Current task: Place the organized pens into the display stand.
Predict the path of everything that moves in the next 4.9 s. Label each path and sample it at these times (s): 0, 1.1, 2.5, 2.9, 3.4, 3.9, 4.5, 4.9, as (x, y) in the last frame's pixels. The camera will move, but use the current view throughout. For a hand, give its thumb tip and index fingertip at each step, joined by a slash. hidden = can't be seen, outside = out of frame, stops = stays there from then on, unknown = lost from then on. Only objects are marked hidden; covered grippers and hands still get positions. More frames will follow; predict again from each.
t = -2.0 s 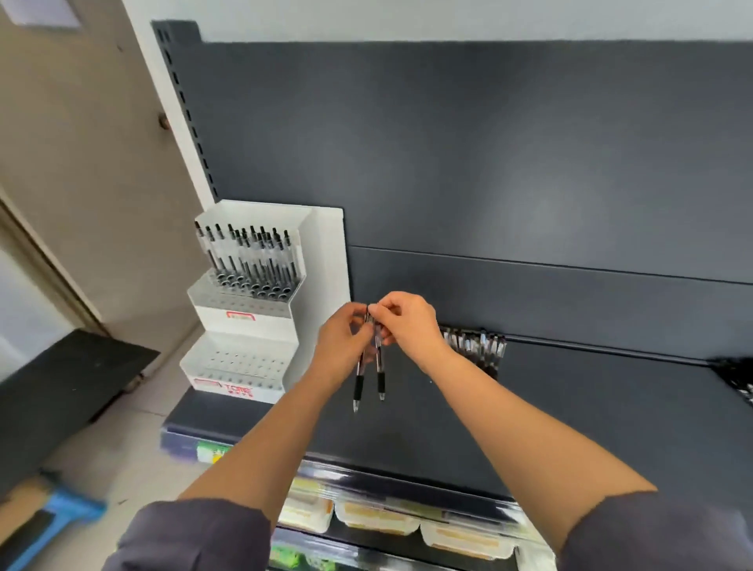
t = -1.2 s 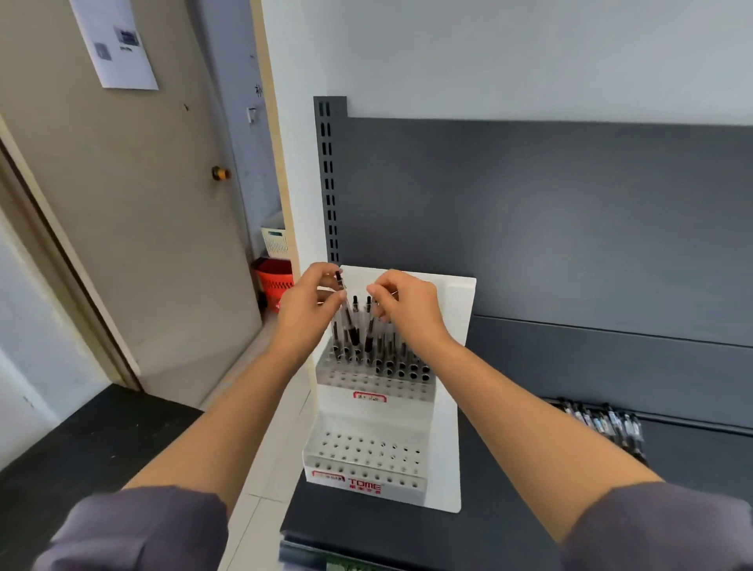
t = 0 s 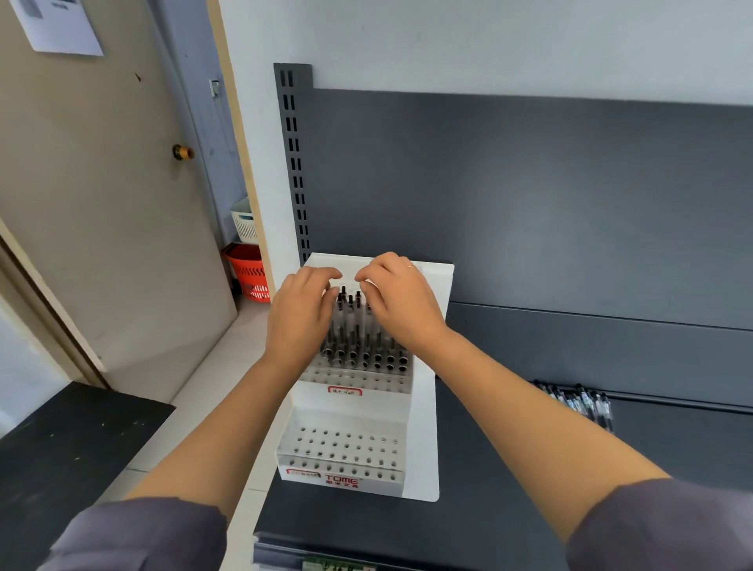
clear pen with black grip: hidden hidden (535, 439) (559, 433) (470, 414) (293, 311) (301, 318) (301, 318)
clear pen with black grip: hidden hidden (599, 412) (599, 432) (517, 410) (329, 319) hidden hidden
left hand: (331, 286)/(336, 275) (567, 398)/(560, 386) (543, 413)/(541, 383) (562, 401)/(557, 384) (474, 376)/(476, 355) (290, 285)/(286, 268) (299, 299)/(299, 285) (303, 298)/(300, 289)
right hand: (366, 279)/(360, 278) (618, 398)/(605, 398) (597, 385)/(593, 377) (599, 388)/(595, 395) (513, 362)/(505, 374) (329, 277)/(326, 288) (303, 286)/(308, 284) (308, 288)/(315, 287)

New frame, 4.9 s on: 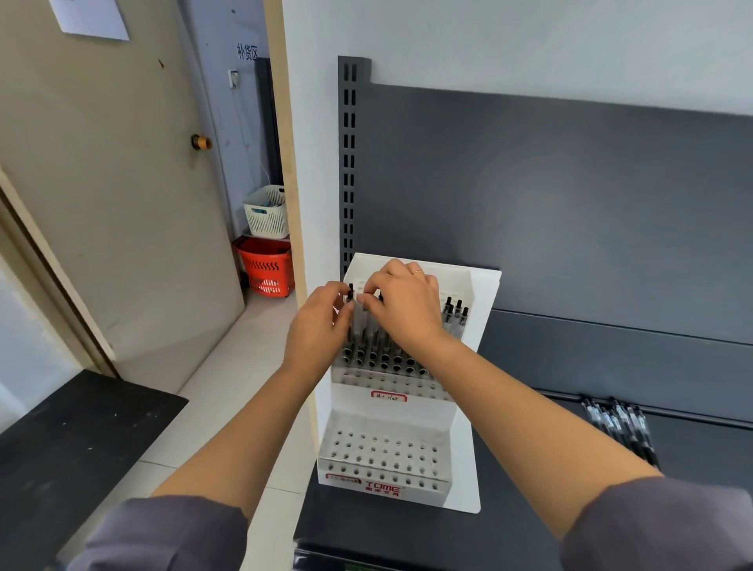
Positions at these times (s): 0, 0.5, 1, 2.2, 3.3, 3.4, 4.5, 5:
clear pen with black grip: hidden hidden hidden hidden (600, 395) (607, 397) (444, 330) (438, 341)
clear pen with black grip: hidden hidden hidden hidden (655, 423) (660, 426) (475, 339) (460, 343)
left hand: (352, 299)/(349, 290) (357, 299)/(355, 284) (603, 374)/(602, 363) (602, 421)/(573, 402) (606, 402)/(613, 387) (615, 398)/(619, 390) (452, 308)/(445, 305) (448, 335)/(439, 336)
right hand: (359, 289)/(363, 288) (387, 287)/(383, 276) (619, 372)/(610, 361) (618, 419)/(622, 409) (648, 398)/(639, 394) (652, 399)/(644, 398) (478, 295)/(476, 304) (457, 315)/(452, 318)

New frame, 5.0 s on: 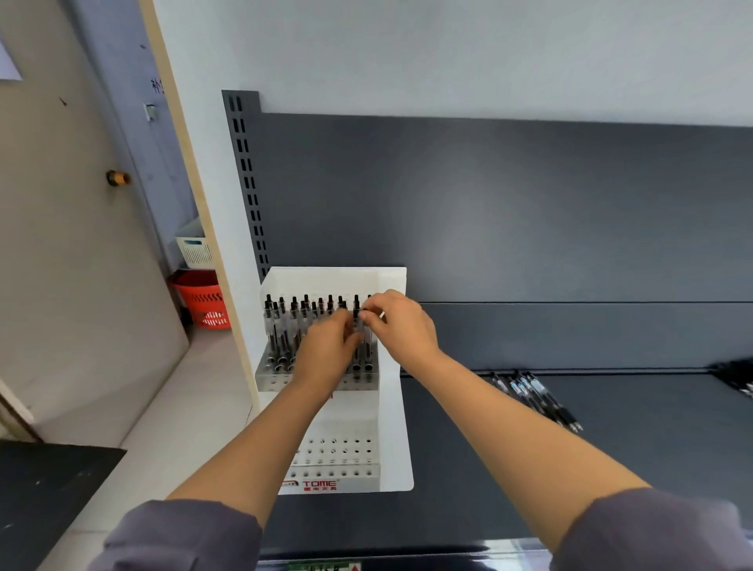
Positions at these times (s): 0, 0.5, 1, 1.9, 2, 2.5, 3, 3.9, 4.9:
clear pen with black grip: (518, 404) (518, 404) (518, 404) (518, 404) (518, 404) (516, 410) (516, 413) (541, 397) (333, 320)
clear pen with black grip: hidden hidden hidden (532, 408) (532, 408) (528, 413) (533, 395) (556, 427) (356, 331)
left hand: (360, 330)/(350, 331) (362, 332)/(350, 329) (506, 338)/(502, 328) (510, 384)/(499, 371) (506, 383)/(489, 368) (504, 390)/(484, 372) (504, 393)/(494, 366) (518, 394)/(519, 395) (331, 308)/(323, 293)
right hand: (363, 309)/(360, 313) (364, 307)/(369, 308) (510, 326)/(503, 329) (538, 381)/(529, 383) (526, 383)/(520, 379) (508, 387)/(504, 374) (518, 374)/(514, 363) (539, 383)/(535, 393) (350, 297)/(345, 301)

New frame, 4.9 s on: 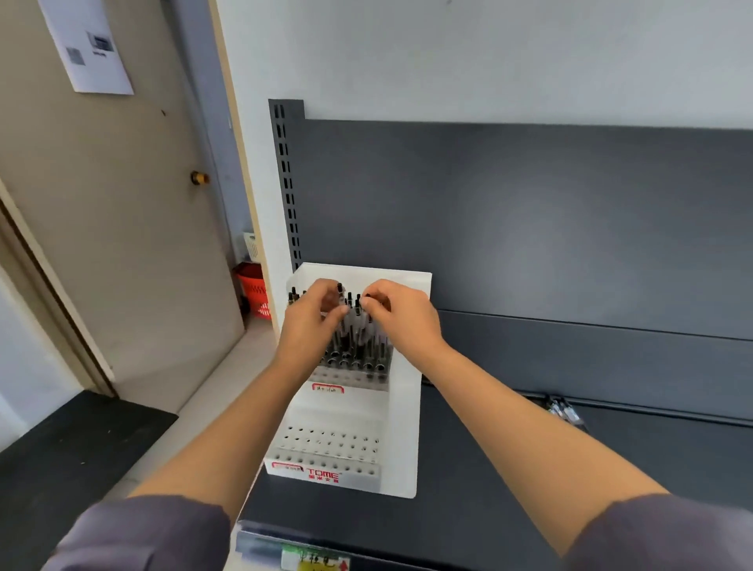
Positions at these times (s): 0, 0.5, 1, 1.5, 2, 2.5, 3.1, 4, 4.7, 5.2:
clear pen with black grip: hidden hidden hidden hidden hidden hidden (557, 465) (557, 398) (462, 407) (306, 314)
clear pen with black grip: hidden hidden hidden hidden hidden hidden (568, 431) (581, 408) (476, 436) (350, 323)
left hand: (346, 305)/(340, 290) (342, 319)/(336, 313) (344, 322)/(338, 317) (476, 351)/(471, 344) (611, 420)/(608, 410) (558, 414)/(550, 401) (557, 417)/(545, 414) (573, 399)/(570, 389) (484, 405)/(489, 405) (312, 292)/(321, 277)
right hand: (364, 295)/(360, 299) (354, 305)/(357, 307) (359, 306)/(362, 301) (487, 352)/(486, 340) (652, 424)/(639, 421) (596, 420)/(584, 416) (566, 424)/(569, 420) (578, 405)/(575, 407) (477, 381)/(468, 385) (349, 282)/(347, 294)

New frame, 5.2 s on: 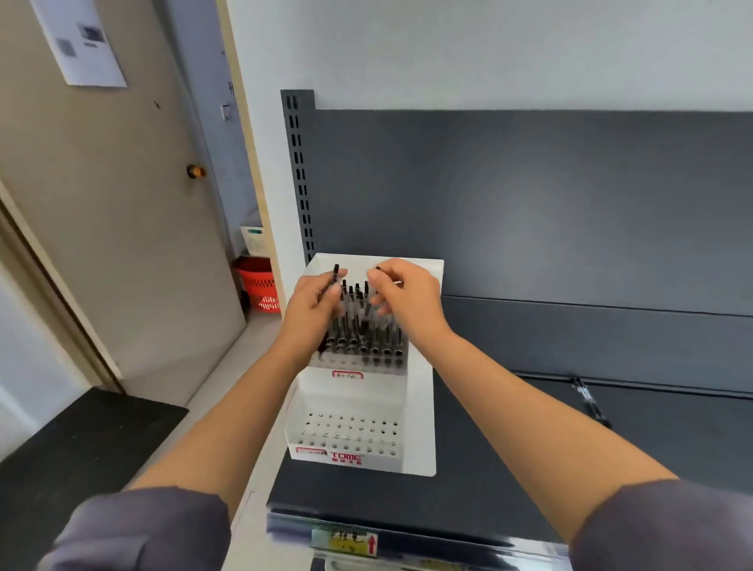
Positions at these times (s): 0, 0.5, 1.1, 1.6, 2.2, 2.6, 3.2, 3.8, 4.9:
clear pen with black grip: (328, 303) (327, 302) (334, 300) (338, 320) hidden hidden hidden hidden hidden
clear pen with black grip: (373, 310) (352, 305) (361, 317) (363, 322) hidden hidden hidden hidden hidden
clear pen with black grip: (589, 404) (589, 404) (589, 404) (589, 404) (589, 404) (589, 404) (589, 404) (587, 419) (561, 435)
left hand: (334, 281)/(341, 266) (341, 274)/(339, 253) (334, 278)/(335, 256) (336, 307)/(341, 289) (389, 296)/(389, 281) (568, 355)/(572, 345) (593, 400)/(579, 390) (579, 396)/(580, 388) (572, 405)/(572, 392)
right hand: (371, 270)/(369, 282) (347, 268)/(347, 279) (342, 288)/(350, 293) (350, 292)/(353, 293) (412, 291)/(412, 284) (600, 353)/(591, 353) (632, 402)/(624, 402) (585, 395)/(590, 397) (593, 400)/(576, 391)

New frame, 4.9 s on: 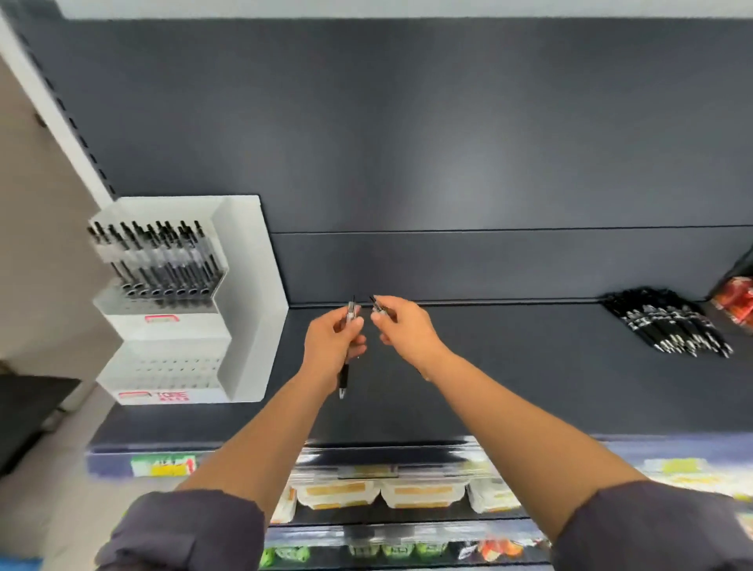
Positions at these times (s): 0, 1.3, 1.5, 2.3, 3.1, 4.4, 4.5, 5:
clear pen with black grip: (347, 347) (87, 244) (104, 252) hidden hidden hidden hidden hidden
clear pen with black grip: (381, 311) (99, 244) (103, 247) (134, 259) hidden hidden hidden hidden
left hand: (358, 320)/(362, 309) (90, 230)/(84, 220) (104, 238)/(102, 228) (108, 256)/(101, 260) (454, 303)/(455, 301) (637, 329)/(634, 320) (634, 324)/(624, 323) (608, 332)/(593, 312)
right hand: (376, 314)/(367, 307) (87, 206)/(92, 214) (90, 209)/(97, 216) (112, 228)/(123, 220) (464, 299)/(463, 301) (649, 318)/(643, 316) (644, 318)/(641, 316) (633, 329)/(618, 305)

